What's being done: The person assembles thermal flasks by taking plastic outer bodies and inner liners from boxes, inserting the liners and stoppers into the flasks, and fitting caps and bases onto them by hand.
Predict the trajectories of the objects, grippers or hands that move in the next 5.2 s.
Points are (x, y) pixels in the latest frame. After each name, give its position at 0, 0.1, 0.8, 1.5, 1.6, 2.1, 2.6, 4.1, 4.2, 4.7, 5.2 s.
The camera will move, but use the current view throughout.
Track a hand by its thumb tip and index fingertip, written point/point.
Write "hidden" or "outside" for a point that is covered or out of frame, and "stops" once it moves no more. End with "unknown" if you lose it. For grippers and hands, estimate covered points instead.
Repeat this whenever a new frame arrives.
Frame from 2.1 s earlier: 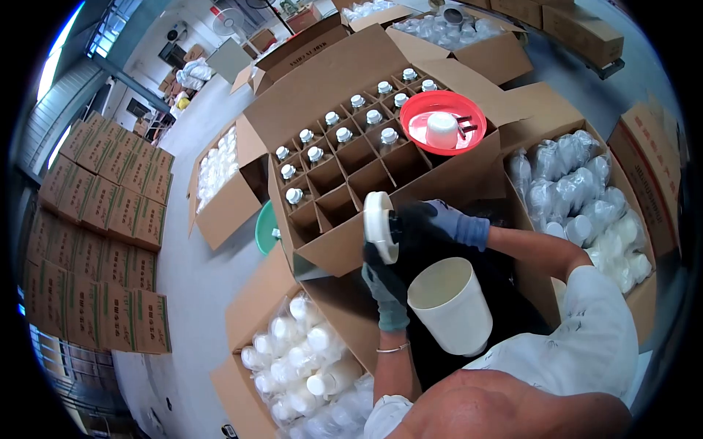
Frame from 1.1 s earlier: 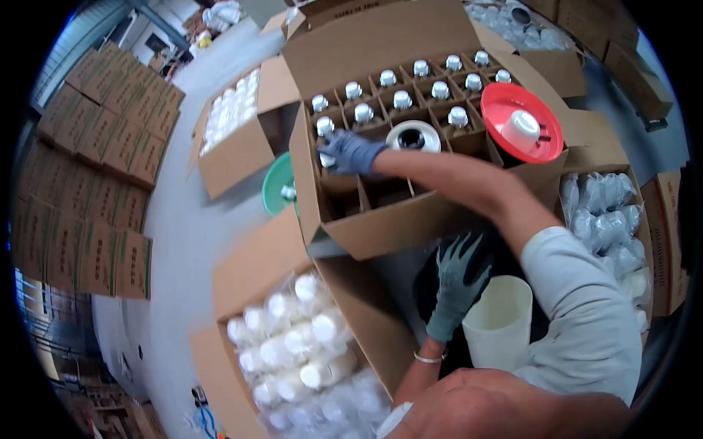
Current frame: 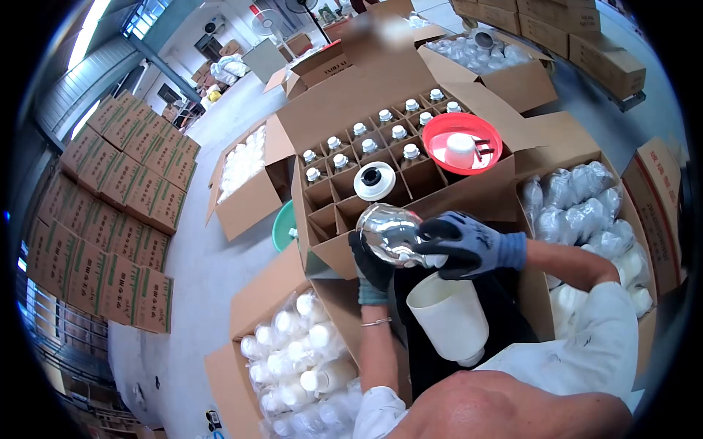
white plastic flask body with handle: (449, 318) (449, 318) (419, 329) (406, 304) (404, 300) (421, 278) (429, 276) (455, 312) (455, 312) (455, 312) (474, 326)
white round flask base with black center: (375, 180) (375, 180) (375, 180) (375, 180) (375, 180) (375, 180) (375, 180) (394, 224) (394, 224) (428, 267) (435, 310)
silver glass flask liner with white cap: (395, 236) (408, 252) (412, 259) (417, 268) (424, 252) (443, 251) hidden (448, 291) (448, 291) (448, 291) hidden
left hand: (383, 241)/(374, 223) (376, 241)/(377, 223) (396, 334)/(392, 319) (419, 332)/(404, 315) (408, 333)/(396, 315) (409, 308)/(397, 291) (409, 265)/(415, 240) (382, 232)/(400, 214) (381, 236)/(400, 213) (433, 289)/(428, 257) (445, 315)/(440, 293)
right hand: (442, 269)/(423, 244) (476, 270)/(467, 237) (468, 349)/(455, 290) (418, 299)/(407, 243) (427, 286)/(415, 231) (442, 271)/(446, 208) (498, 317)/(480, 290) (415, 235)/(406, 201) (412, 235)/(404, 203) (448, 244)/(441, 240) (426, 292)/(422, 286)

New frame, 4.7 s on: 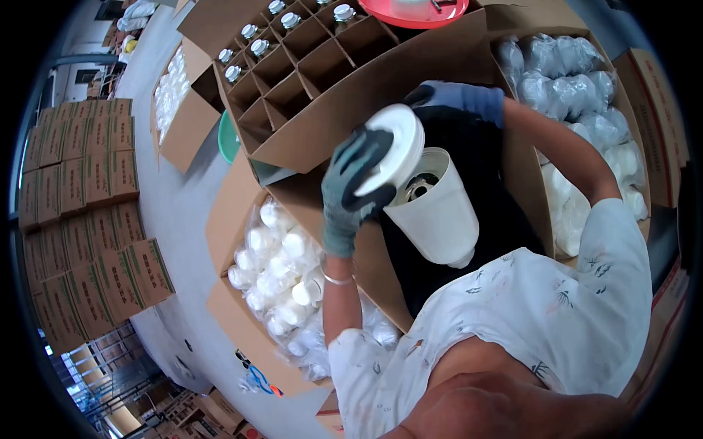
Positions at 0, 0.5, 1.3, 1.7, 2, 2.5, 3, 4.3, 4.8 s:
white plastic flask body with handle: (435, 212) (463, 230) (509, 229) (505, 202) (498, 218) (500, 225) (487, 183) (462, 221) (465, 238)
white round flask base with black center: (390, 150) (422, 202) (541, 191) (542, 188) (543, 184) (539, 182) (511, 139) (430, 183) (443, 217)
left hand: (400, 188)/(385, 145) (423, 220)/(411, 187) (453, 220)/(454, 212) (448, 193)/(448, 171) (426, 179)/(428, 161) (433, 160)/(437, 148) (415, 171)/(421, 161) (415, 188)/(432, 170) (430, 209)/(423, 199)
right hand: (411, 118)/(400, 113) (393, 187)/(387, 177) (522, 177)/(496, 159) (523, 139)/(500, 126) (538, 225)/(504, 166) (540, 205)/(507, 147) (509, 119)/(486, 94) (466, 176)/(448, 150) (439, 173)/(422, 169)

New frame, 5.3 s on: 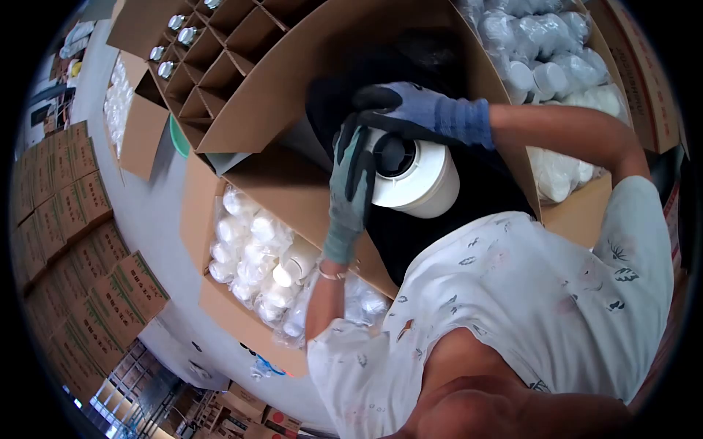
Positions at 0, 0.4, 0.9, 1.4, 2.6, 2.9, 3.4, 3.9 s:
white plastic flask body with handle: (428, 189) (424, 181) (426, 190) (420, 182) (466, 193) (468, 202) (464, 185) (461, 165)
white round flask base with black center: (398, 162) (394, 141) (410, 140) (406, 132) hidden hidden (503, 158) (512, 128)
left hand: (370, 163)/(360, 129) (374, 169)/(357, 136) (390, 158)/(377, 118) (361, 143)/(371, 116) (408, 186)/(409, 168) (415, 178)/(415, 164) (407, 172)/(409, 168) (395, 148)/(397, 130)
right hand: (360, 126)/(355, 104) (339, 123)/(332, 115) (381, 104)/(370, 91) (380, 98)/(381, 89) (476, 161)/(458, 141) (489, 191)/(463, 147) (496, 161)/(463, 110) (514, 127)/(488, 77)

